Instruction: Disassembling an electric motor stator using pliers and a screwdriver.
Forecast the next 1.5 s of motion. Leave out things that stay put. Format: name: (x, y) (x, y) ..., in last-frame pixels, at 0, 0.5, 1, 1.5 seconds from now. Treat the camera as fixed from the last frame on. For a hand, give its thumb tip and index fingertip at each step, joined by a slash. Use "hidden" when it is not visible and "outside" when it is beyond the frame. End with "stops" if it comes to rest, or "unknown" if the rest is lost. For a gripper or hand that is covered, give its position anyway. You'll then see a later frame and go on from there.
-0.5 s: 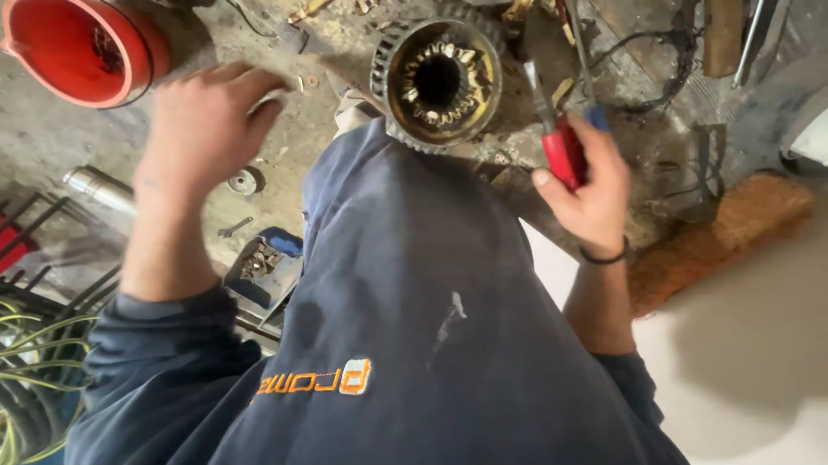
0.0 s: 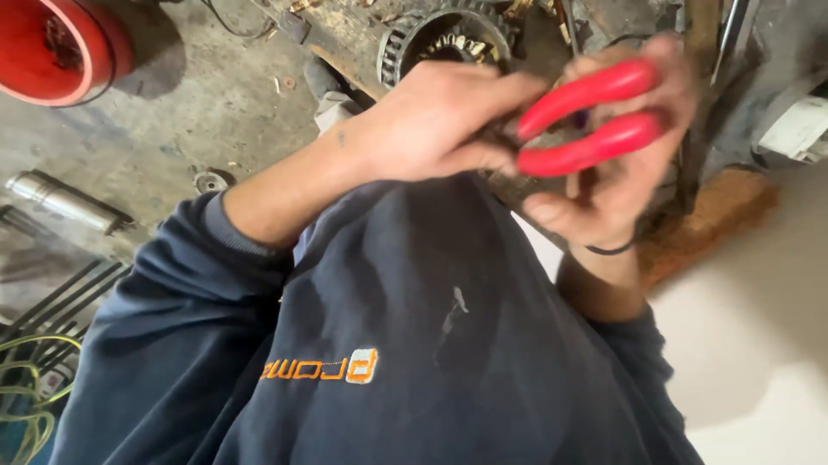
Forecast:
red-handled pliers: (556, 129) (555, 116) (551, 143) (640, 137)
left hand: (506, 181)/(548, 96) (523, 111)/(536, 96) (516, 104)/(542, 103) (506, 137)/(563, 92)
right hand: (544, 189)/(650, 73) (537, 132)/(675, 37) (558, 141)/(663, 97) (693, 163)/(764, 103)

